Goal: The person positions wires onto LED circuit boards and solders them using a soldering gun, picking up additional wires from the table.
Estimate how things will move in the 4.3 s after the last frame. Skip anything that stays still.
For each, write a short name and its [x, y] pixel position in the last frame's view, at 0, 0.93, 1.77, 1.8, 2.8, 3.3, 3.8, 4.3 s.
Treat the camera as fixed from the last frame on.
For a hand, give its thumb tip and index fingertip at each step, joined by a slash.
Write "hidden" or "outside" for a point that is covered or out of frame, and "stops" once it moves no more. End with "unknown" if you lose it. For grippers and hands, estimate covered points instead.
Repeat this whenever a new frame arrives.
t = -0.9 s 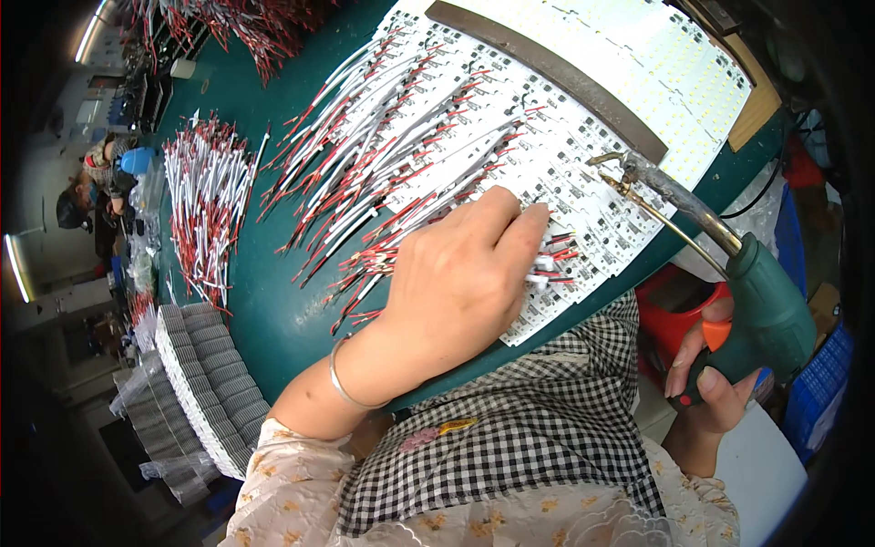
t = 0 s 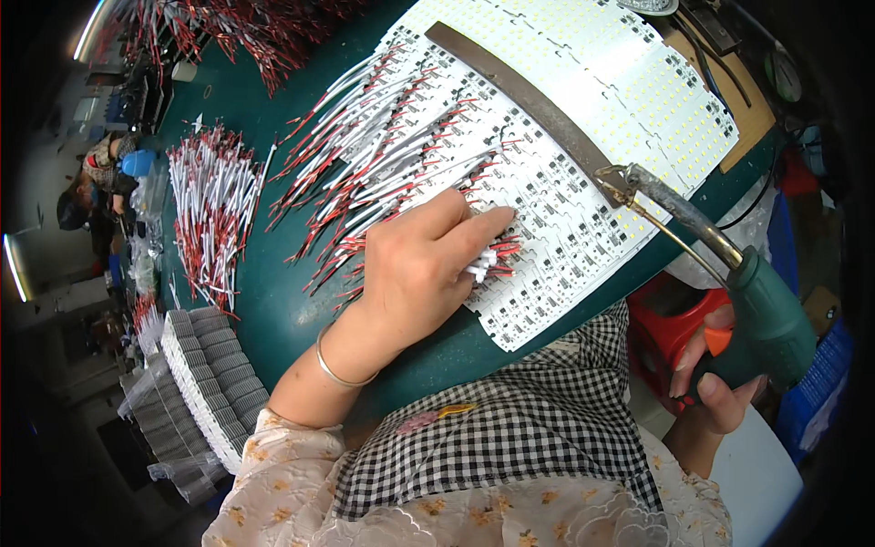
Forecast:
green soldering gun: [759, 304] [714, 313] [733, 302] [734, 305] [707, 338] [750, 299] stops
small bunch of red and white wires: [435, 263] [447, 264] [449, 260] [450, 259] [458, 272] [453, 273] [455, 241] [450, 251]
left hand: [458, 249]/[500, 217] [500, 251]/[516, 217] [492, 248]/[515, 215] [492, 246]/[514, 213] [507, 250]/[522, 223] [494, 259]/[521, 221] [466, 218]/[527, 157] [482, 225]/[524, 176]
right hand: [706, 382]/[715, 305] [654, 383]/[667, 317] [682, 380]/[688, 311] [683, 382]/[690, 312] [649, 389]/[668, 357] [694, 381]/[702, 304] [695, 382]/[702, 307] [687, 383]/[697, 308]

